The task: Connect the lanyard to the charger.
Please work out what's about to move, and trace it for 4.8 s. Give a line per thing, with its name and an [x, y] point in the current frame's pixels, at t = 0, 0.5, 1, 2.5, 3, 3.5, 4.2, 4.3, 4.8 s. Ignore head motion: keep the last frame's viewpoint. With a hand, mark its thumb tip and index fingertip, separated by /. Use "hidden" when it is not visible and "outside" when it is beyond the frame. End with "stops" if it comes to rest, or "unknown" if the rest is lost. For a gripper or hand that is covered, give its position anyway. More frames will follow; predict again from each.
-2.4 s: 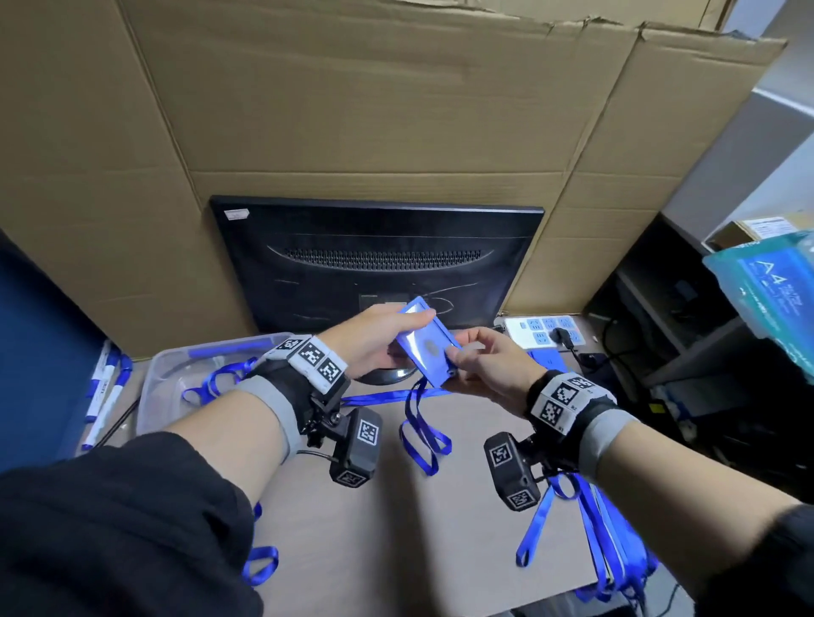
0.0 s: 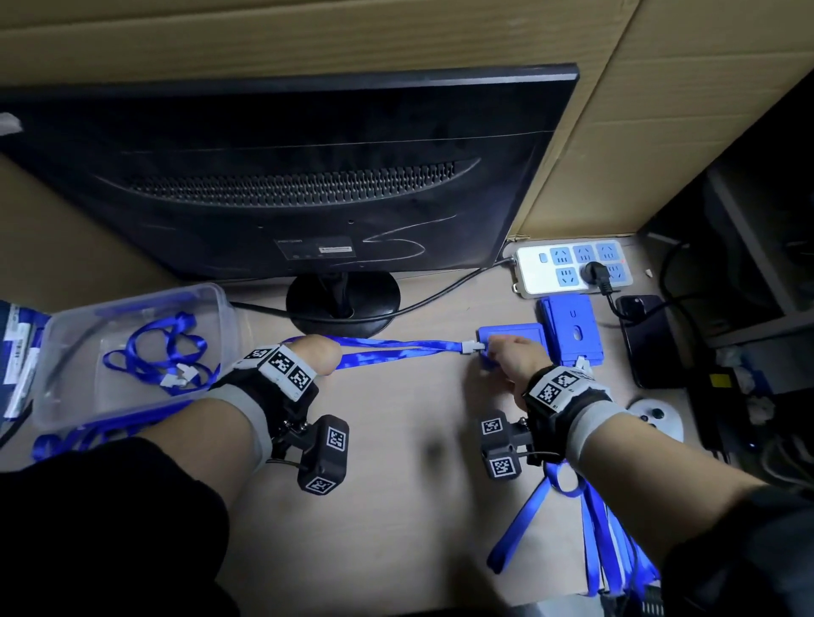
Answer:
blue lanyard: [388, 350] [394, 350] [401, 351] [391, 334] stops
blue card holder: [572, 328] [572, 328] [572, 328] [570, 309] [411, 391] [225, 413] [138, 444] [129, 448] [98, 432]
blue lanyard: hidden hidden hidden [566, 422] [543, 469] [396, 454] [302, 434] [286, 431] [263, 359]
right hand: [490, 349]/[486, 357] [483, 351]/[485, 352] [513, 342]/[518, 338] [547, 334]/[575, 319] [477, 382]/[477, 400] [319, 398]/[310, 397] [204, 345]/[185, 353] [218, 322]/[202, 333] [269, 343]/[287, 314]

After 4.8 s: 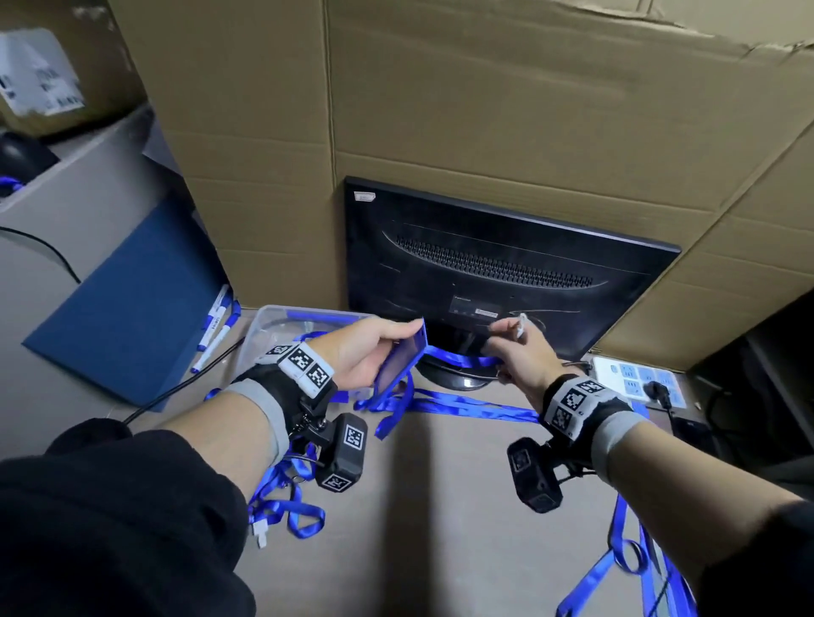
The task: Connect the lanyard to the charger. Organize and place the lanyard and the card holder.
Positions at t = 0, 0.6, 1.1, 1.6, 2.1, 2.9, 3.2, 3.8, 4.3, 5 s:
blue card holder: [401, 360] [271, 348] [246, 417] [239, 537] [276, 555] [287, 560] [256, 532] [237, 415] [373, 393] [474, 383]
blue lanyard: [432, 369] [371, 320] [301, 341] stops
blue lanyard: hidden hidden hidden [259, 454] [259, 454] [259, 454] [276, 442] [307, 421] [472, 424] [532, 461]
left hand: [422, 324]/[422, 341] [280, 308]/[293, 319] [249, 395]/[253, 405] [253, 516]/[259, 525] [280, 546]/[272, 538] [288, 553]/[285, 534] [253, 537]/[267, 509] [230, 409]/[248, 375] [370, 386]/[393, 367] [472, 378]/[502, 369]
right hand: [480, 347]/[489, 335] [363, 324]/[360, 334] [326, 349]/[333, 330] [309, 449]/[304, 442] [321, 498]/[313, 491] [341, 494]/[334, 487] [337, 473]/[311, 457] [275, 411]/[291, 430] [447, 418]/[448, 416] [523, 383]/[520, 391]

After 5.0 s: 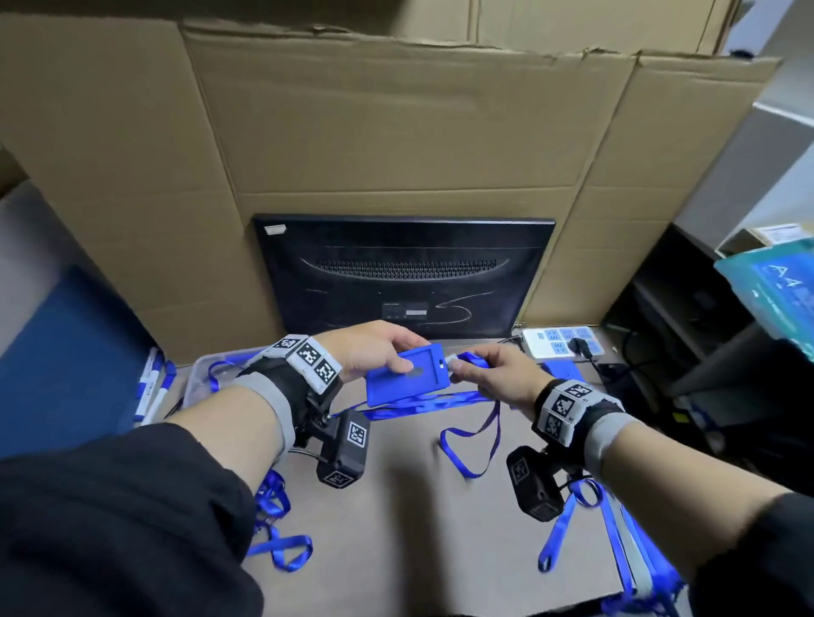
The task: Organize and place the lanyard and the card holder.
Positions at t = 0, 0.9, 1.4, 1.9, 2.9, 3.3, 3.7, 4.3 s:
blue card holder: [407, 374] [387, 379] [392, 379] [405, 374] [457, 346] [508, 309] [523, 366] [540, 424]
blue lanyard: [474, 430] [445, 434] [432, 444] [435, 440] [444, 438] [439, 423] [437, 428] [434, 434]
left hand: [405, 371]/[429, 356] [405, 371]/[413, 363] [409, 371]/[417, 364] [420, 364]/[424, 363] [455, 303]/[425, 279] [484, 345]/[482, 362] unknown
right hand: [448, 363]/[449, 372] [427, 374]/[440, 372] [435, 373]/[443, 370] [450, 353]/[451, 355] [476, 362]/[481, 357] [501, 322]/[499, 326] unknown

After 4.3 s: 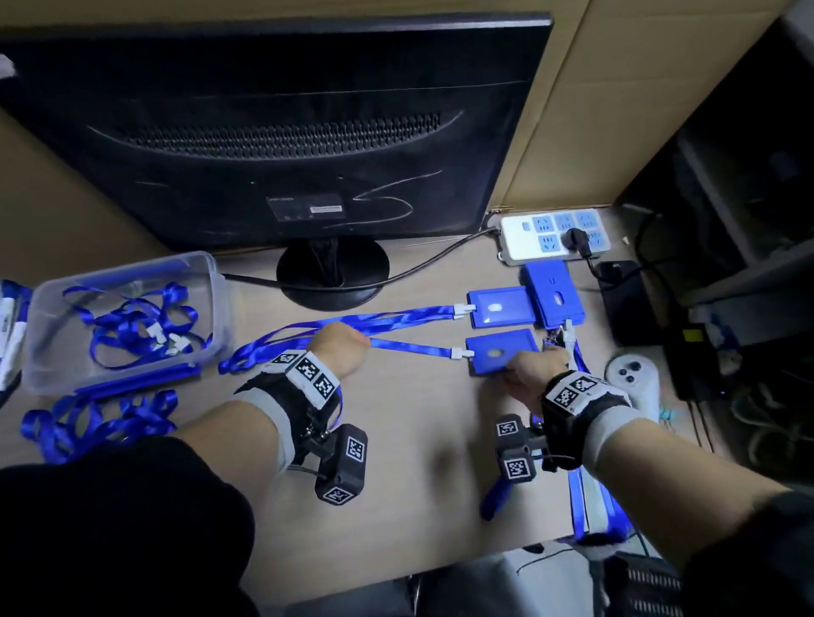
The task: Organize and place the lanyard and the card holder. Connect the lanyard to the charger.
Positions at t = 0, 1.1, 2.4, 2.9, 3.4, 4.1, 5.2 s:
blue lanyard: [388, 346] [364, 362] [414, 360] stops
blue card holder: [553, 293] [553, 293] [553, 293] [554, 275] [564, 276] [532, 375] [243, 472]
grey lanyard: [594, 502] [594, 502] [594, 502] [594, 502] [594, 502] [594, 456] [411, 527]
left hand: [357, 348]/[368, 348] [321, 373]/[328, 365] [373, 327]/[373, 331] [476, 301]/[474, 306] [478, 301]/[475, 306] [564, 356]/[575, 320] [332, 411]/[308, 416]
right hand: [505, 366]/[521, 351] [436, 358]/[428, 345] [492, 313]/[491, 299] [546, 315]/[572, 293] [555, 311]/[574, 292] [551, 349]/[555, 367] [345, 440]/[354, 413]

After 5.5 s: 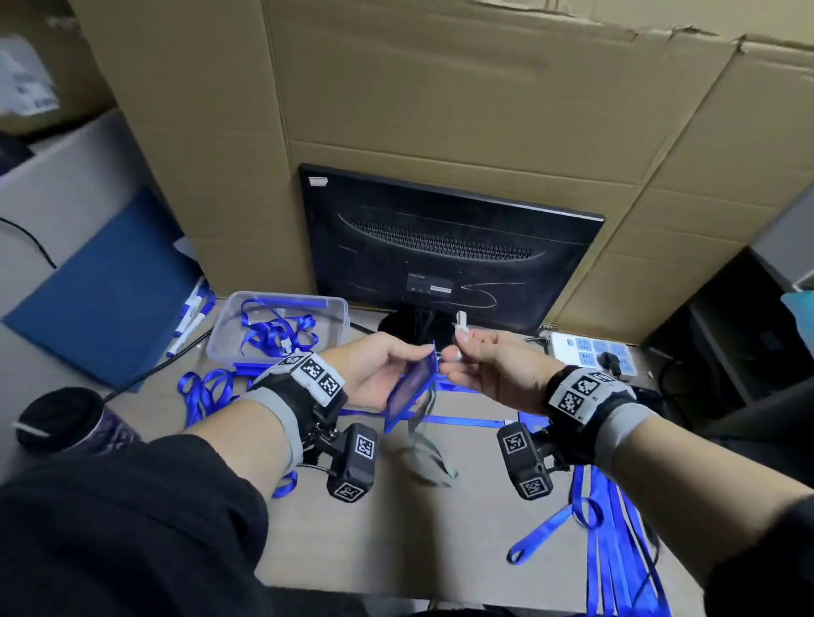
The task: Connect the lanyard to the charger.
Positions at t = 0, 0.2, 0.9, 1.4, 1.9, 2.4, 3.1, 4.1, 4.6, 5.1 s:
blue card holder: [411, 385] [404, 392] [222, 373] [200, 447] [215, 506] [210, 536] [176, 478] [148, 371] [386, 374] [505, 391]
grey lanyard: [427, 433] [449, 359] [322, 326] [270, 333] stops
blue lanyard: hidden hidden hidden [232, 413] [232, 413] [232, 413] [238, 410] [249, 322] [420, 438] [464, 457]
left hand: [434, 359]/[443, 374] [426, 351]/[428, 377] [228, 334]/[250, 346] [212, 427]/[222, 428] [228, 497]/[225, 486] [222, 521]/[214, 513] [187, 465]/[190, 451] [145, 360]/[153, 346] [388, 362]/[401, 361] [510, 379]/[521, 385]
right hand: [455, 336]/[453, 351] [487, 308]/[493, 314] [320, 323]/[319, 329] [276, 336]/[285, 329] [281, 393]/[279, 387] [277, 417]/[271, 412] [265, 429]/[244, 419] [243, 334]/[262, 334] [411, 408]/[401, 364] [495, 421]/[493, 412]

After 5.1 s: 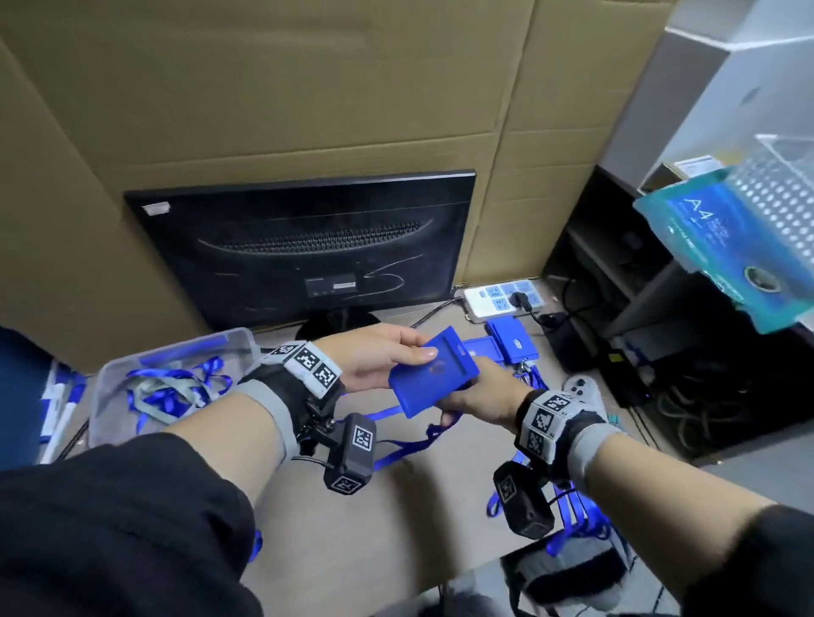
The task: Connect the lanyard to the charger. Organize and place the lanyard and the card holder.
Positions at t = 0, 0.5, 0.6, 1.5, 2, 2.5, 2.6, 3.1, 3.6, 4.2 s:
blue card holder: [432, 371] [407, 385] [401, 386] [377, 378] [382, 375] [379, 372] [380, 371] [387, 367] [392, 362] [396, 319]
blue lanyard: [417, 444] [442, 451] [440, 451] [412, 445] [406, 447] [405, 445] [404, 444] [408, 441] stops
left hand: [434, 356]/[446, 358] [415, 374]/[415, 378] [409, 377]/[409, 381] [393, 376]/[388, 374] [397, 377]/[393, 373] [394, 373]/[385, 366] [394, 373]/[386, 365] [400, 367]/[393, 362] [407, 351]/[396, 357] [400, 325]/[367, 286]
right hand: [434, 401]/[429, 392] [458, 383]/[461, 378] [453, 381]/[453, 372] [431, 375]/[428, 375] [427, 366]/[423, 365] [419, 354]/[418, 356] [419, 352]/[417, 353] [427, 348]/[423, 349] [427, 346]/[423, 342] [409, 352]/[418, 344]

